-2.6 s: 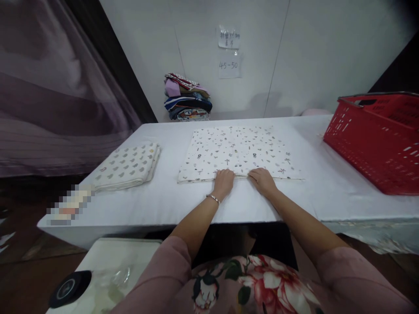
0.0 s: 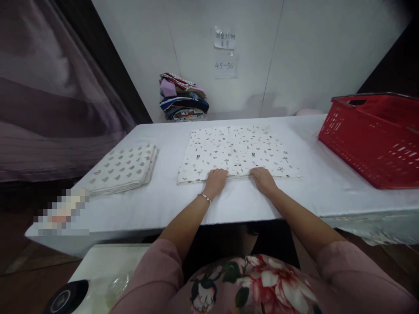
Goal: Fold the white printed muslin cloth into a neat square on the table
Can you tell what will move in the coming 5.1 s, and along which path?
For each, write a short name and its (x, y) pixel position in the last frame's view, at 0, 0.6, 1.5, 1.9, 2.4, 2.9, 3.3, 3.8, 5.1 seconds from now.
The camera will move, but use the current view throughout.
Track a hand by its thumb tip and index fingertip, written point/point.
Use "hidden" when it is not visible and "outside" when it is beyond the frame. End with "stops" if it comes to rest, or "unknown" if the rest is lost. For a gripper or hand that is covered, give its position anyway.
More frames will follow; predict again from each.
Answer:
left hand: (225, 177)/(228, 175) (236, 179)/(238, 177) (237, 179)/(236, 176) (236, 174)/(236, 175) (237, 177)/(237, 180) (234, 180)/(236, 182) (235, 178)/(238, 179) (229, 181)/(231, 182) (197, 185)/(205, 178)
right hand: (252, 174)/(248, 173) (252, 174)/(248, 173) (250, 175)/(247, 174) (248, 176)/(246, 172) (244, 172)/(243, 173) (244, 174)/(242, 173) (244, 182)/(240, 176) stops

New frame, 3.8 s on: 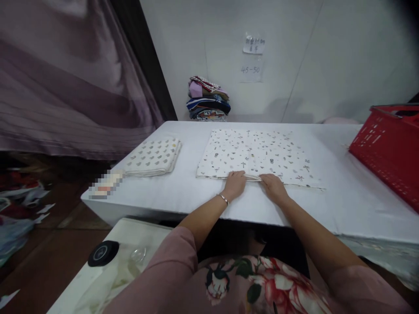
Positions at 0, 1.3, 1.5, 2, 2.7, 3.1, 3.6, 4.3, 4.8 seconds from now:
left hand: (244, 180)/(246, 182) (214, 180)/(221, 174) (205, 178)/(212, 176) (194, 179)/(201, 177) (209, 177)/(212, 178) (213, 181)/(217, 181) (215, 181)/(217, 182) (216, 182)/(220, 180) (239, 186)/(244, 179)

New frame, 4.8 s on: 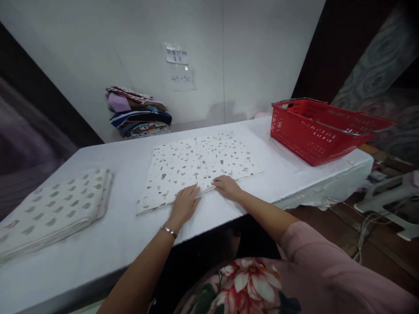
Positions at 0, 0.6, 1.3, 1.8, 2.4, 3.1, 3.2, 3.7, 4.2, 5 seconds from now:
left hand: (198, 198)/(201, 189) (209, 192)/(213, 184) (209, 192)/(213, 185) (209, 193)/(213, 183) (209, 195)/(212, 186) (196, 195)/(198, 194) (178, 193)/(181, 192) (149, 200)/(142, 203) (147, 199)/(144, 201) (145, 200)/(137, 201)
right hand: (215, 187)/(211, 186) (256, 171)/(252, 170) (260, 169)/(264, 172) (260, 168)/(260, 169) (264, 170)/(267, 171) (258, 174)/(266, 175) (258, 175)/(265, 174) (257, 171)/(258, 165) stops

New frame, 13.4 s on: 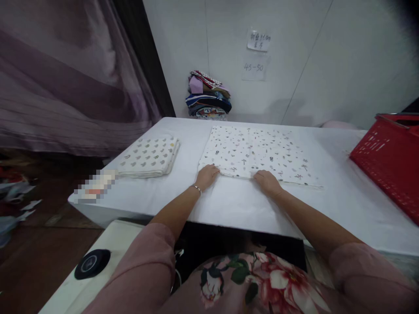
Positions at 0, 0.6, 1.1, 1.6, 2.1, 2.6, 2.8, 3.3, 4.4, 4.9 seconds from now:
white printed muslin cloth: (254, 153) (254, 154) (256, 154) (253, 154) (252, 153) (253, 153) (262, 152) (275, 150) (282, 152) (281, 152)
left hand: (218, 171)/(220, 173) (208, 172)/(213, 172) (200, 170)/(205, 171) (199, 173)/(205, 171) (200, 165)/(197, 163) (205, 157)/(205, 161) (224, 142)/(227, 142) (304, 174)/(309, 168) (262, 174)/(267, 171) (260, 174)/(267, 172)
right hand: (256, 178)/(253, 179) (255, 181)/(249, 180) (255, 180)/(250, 181) (254, 177)/(248, 176) (246, 172)/(245, 166) (249, 170)/(248, 164) (256, 156)/(252, 156) (302, 160)/(295, 164) (310, 175)/(317, 178) (311, 177)/(313, 183)

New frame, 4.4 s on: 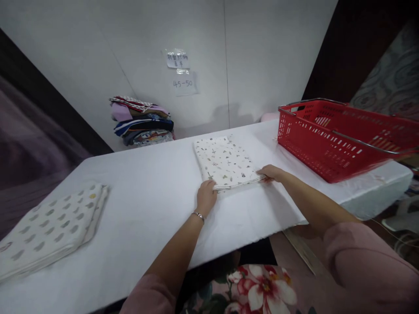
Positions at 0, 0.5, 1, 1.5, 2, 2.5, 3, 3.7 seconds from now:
white printed muslin cloth: (224, 161) (223, 162) (223, 163) (222, 164) (214, 171) (201, 180) stops
left hand: (213, 190)/(217, 184) (210, 192)/(216, 186) (212, 190)/(210, 183) (207, 197)/(211, 189) (180, 192)/(181, 186) (174, 202)/(177, 202) (204, 222)/(204, 218) (204, 222)/(206, 218)
right hand: (254, 174)/(259, 174) (256, 174)/(259, 179) (255, 174)/(260, 177) (256, 177)/(260, 179) (236, 192)/(241, 189) (203, 211)/(212, 208) (203, 214)/(211, 213) (225, 173)/(227, 173)

